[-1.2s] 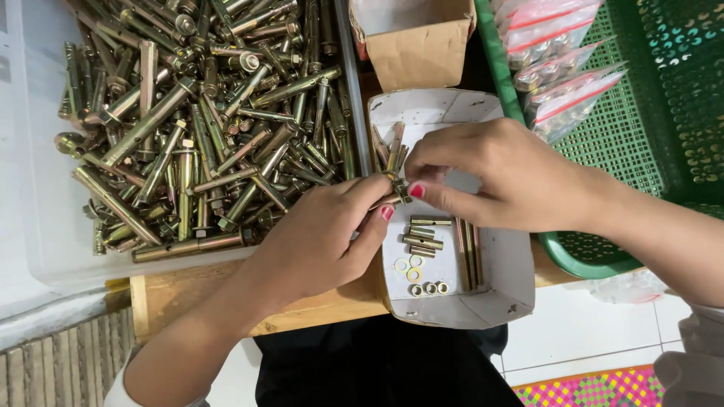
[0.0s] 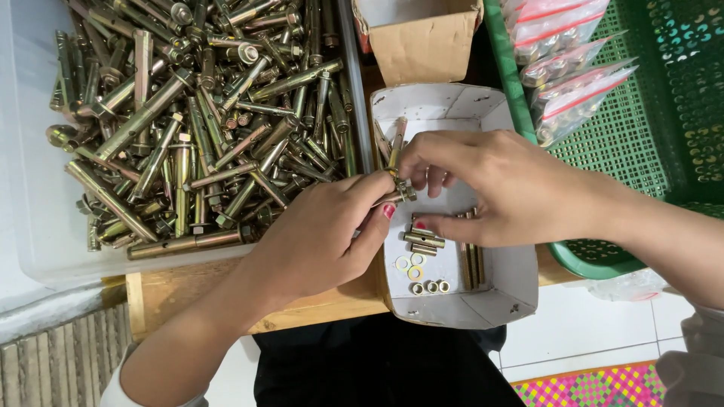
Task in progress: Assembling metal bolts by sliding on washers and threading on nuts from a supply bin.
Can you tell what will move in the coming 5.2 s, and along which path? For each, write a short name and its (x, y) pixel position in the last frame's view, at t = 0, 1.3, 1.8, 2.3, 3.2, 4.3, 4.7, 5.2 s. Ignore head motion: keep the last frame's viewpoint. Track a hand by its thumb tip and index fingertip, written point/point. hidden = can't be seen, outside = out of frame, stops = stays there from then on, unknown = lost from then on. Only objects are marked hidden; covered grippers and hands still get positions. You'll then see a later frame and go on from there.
small hex nut: (411, 194) (410, 198) (410, 197) (436, 204) hidden hidden hidden hidden
left hand: (380, 218)/(388, 205) (378, 221)/(387, 206) (376, 221)/(385, 206) (375, 225)/(382, 204) (371, 225)/(375, 206) stops
right hand: (432, 224)/(408, 177) (425, 225)/(405, 168) (423, 217)/(401, 168) (454, 215)/(444, 200) (453, 271)/(438, 272) (459, 279)/(440, 278) (455, 281)/(442, 282) (448, 280)/(434, 278)

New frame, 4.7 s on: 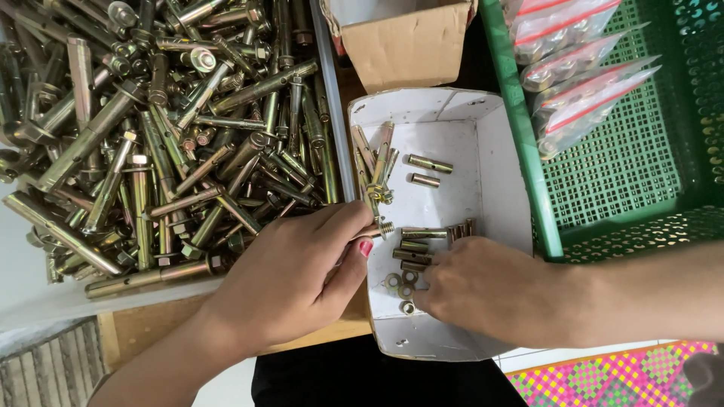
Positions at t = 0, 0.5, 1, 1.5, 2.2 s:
right hand: (453, 294)/(439, 294) (445, 292)/(430, 290) (440, 293)/(425, 287) (449, 293)/(433, 295) (403, 249)/(390, 216)

